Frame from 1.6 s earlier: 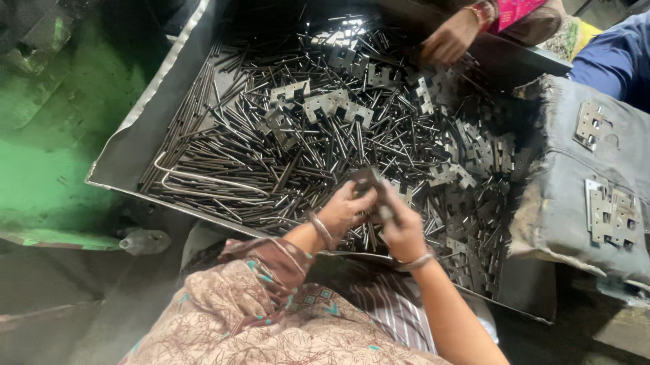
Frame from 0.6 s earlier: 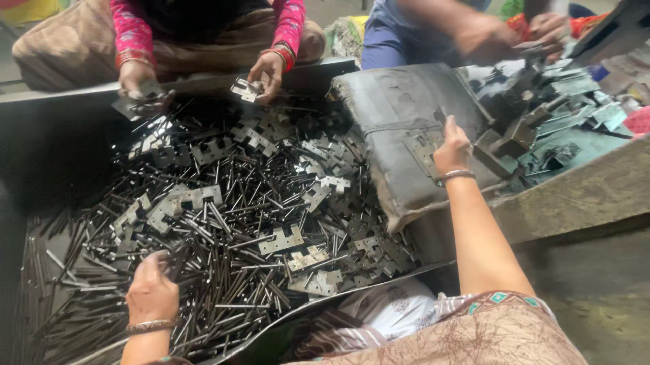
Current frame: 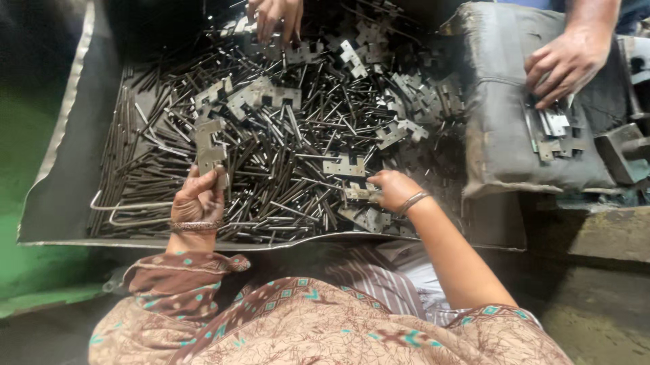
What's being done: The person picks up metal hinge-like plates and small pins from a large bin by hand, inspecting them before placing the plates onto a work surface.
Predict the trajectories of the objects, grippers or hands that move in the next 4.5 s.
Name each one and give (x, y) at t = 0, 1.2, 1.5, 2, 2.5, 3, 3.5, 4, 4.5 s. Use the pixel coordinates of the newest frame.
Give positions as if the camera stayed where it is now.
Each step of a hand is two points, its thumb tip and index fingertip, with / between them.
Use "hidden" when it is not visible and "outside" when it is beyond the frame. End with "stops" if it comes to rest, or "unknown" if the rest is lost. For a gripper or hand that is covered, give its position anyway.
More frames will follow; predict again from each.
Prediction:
notched metal hinge plate: (210, 146) (311, 200) (278, 182) (372, 178) (551, 123) (538, 132) (538, 132) (538, 132) hidden
notched metal hinge plate: (362, 193) (394, 197) (393, 192) (382, 186) (552, 126) (550, 131) (550, 131) (550, 131) hidden
notched metal hinge plate: (344, 165) (344, 165) (344, 165) (344, 165) (358, 172) (341, 175) (288, 165) (332, 176) (322, 192)
notched metal hinge plate: (366, 218) (366, 218) (366, 218) (366, 218) (366, 218) (366, 221) (370, 209) (373, 191) (374, 189)
left hand: (213, 176)/(207, 155) (302, 196)/(307, 191) (285, 161)/(294, 158) (358, 194)/(366, 181) (319, 204)/(339, 172) (338, 173)/(339, 167) (286, 145)/(292, 126) (319, 183)/(324, 175) (319, 176)/(336, 165)
right hand: (378, 195)/(368, 177) (403, 195)/(399, 189) (397, 198)/(396, 179) (386, 203)/(392, 171) (543, 152)/(562, 110) (378, 224)/(384, 206) (383, 202)/(385, 193) (391, 194)/(390, 183) (377, 193)/(386, 160)

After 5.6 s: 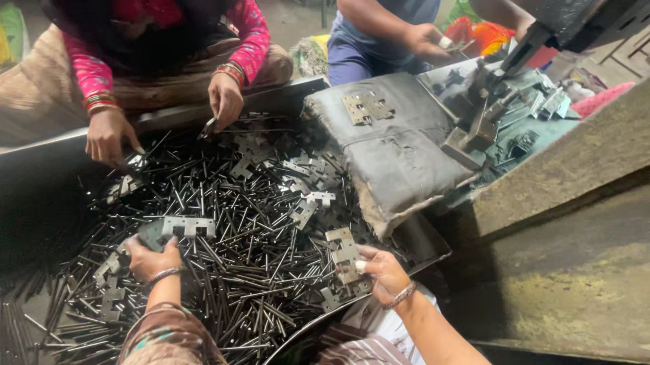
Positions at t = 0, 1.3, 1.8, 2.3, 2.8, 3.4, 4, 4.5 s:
notched metal hinge plate: (340, 254) (391, 153) stops
notched metal hinge plate: (348, 254) (395, 150) stops
notched metal hinge plate: (189, 226) (142, 216) (197, 281) (239, 313) (188, 312) (184, 325) (230, 308) (235, 327)
notched metal hinge plate: hidden (334, 258) (291, 281) (255, 298) (266, 294) (263, 282) (312, 253) (240, 328)
left hand: (174, 242)/(144, 242) (182, 240)/(141, 221) (197, 296)/(192, 282) (249, 328)/(226, 312) (197, 323)/(190, 315) (195, 325)/(199, 312) (221, 319)/(227, 308) (219, 314)/(244, 295)
right hand: (356, 263)/(344, 246) (345, 263)/(335, 247) (303, 277)/(295, 268) (270, 289)/(255, 284) (276, 287)/(266, 282) (274, 281)/(255, 280) (312, 253)/(304, 236) (263, 339)/(230, 318)

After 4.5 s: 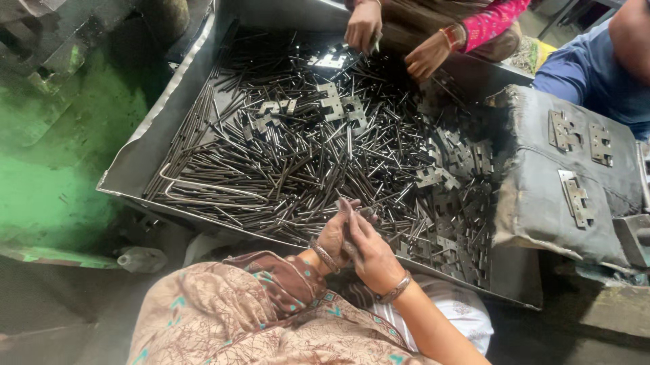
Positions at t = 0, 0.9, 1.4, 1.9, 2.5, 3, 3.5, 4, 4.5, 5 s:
notched metal hinge plate: (348, 218) (382, 217) (374, 212) (442, 211) (566, 195) stops
notched metal hinge plate: (352, 221) (383, 218) (377, 212) (446, 213) (572, 196) stops
notched metal hinge plate: (277, 106) (280, 100) (304, 143) (331, 191) (352, 199) (300, 165) (312, 175) (252, 159) (349, 212) (529, 217)
notched metal hinge plate: hidden hidden hidden hidden hidden (437, 231) (413, 227) (416, 221) (353, 215) (531, 222)
left hand: (345, 200)/(363, 203) (275, 126)/(268, 87) (257, 119)/(253, 108) (342, 169)/(337, 162) (349, 198)/(344, 187) (287, 140)/(295, 140) (309, 178)/(303, 176) (251, 145)/(260, 148) (336, 187)/(364, 203) (352, 229)/(360, 200)
right hand: (360, 243)/(356, 208) (387, 235)/(385, 209) (381, 238)/(381, 206) (450, 225)/(460, 206) (516, 205)/(521, 193) (443, 254)/(442, 235) (427, 224)/(430, 213) (427, 230)/(425, 213) (364, 245)/(364, 217) (553, 229)/(553, 217)

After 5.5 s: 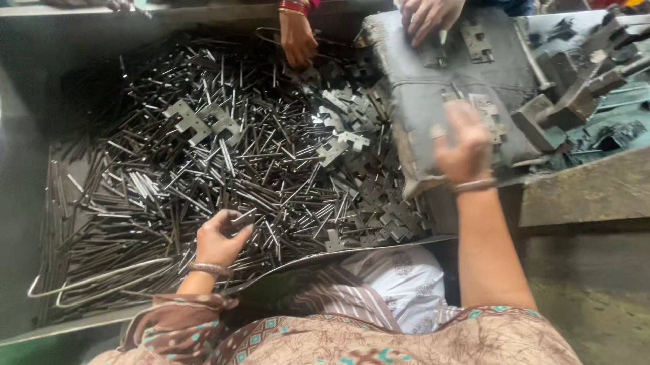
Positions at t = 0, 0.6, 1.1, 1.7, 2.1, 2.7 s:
notched metal hinge plate: (452, 104) (494, 120) stops
notched metal hinge plate: (457, 104) (501, 120) stops
notched metal hinge plate: (240, 221) (195, 222) (289, 212) (267, 223) (335, 193) (439, 103)
notched metal hinge plate: (331, 151) (321, 159) (336, 211) (335, 203) (344, 204) (444, 104)
left hand: (252, 228)/(245, 217) (168, 219)/(176, 213) (276, 219)/(272, 217) (250, 203)/(261, 202) (280, 234)/(297, 218) unknown
right hand: (435, 132)/(440, 114) (331, 171)/(324, 163) (351, 200)/(340, 204) (338, 220)/(336, 195) (353, 208)/(345, 189) (415, 136)/(423, 109)

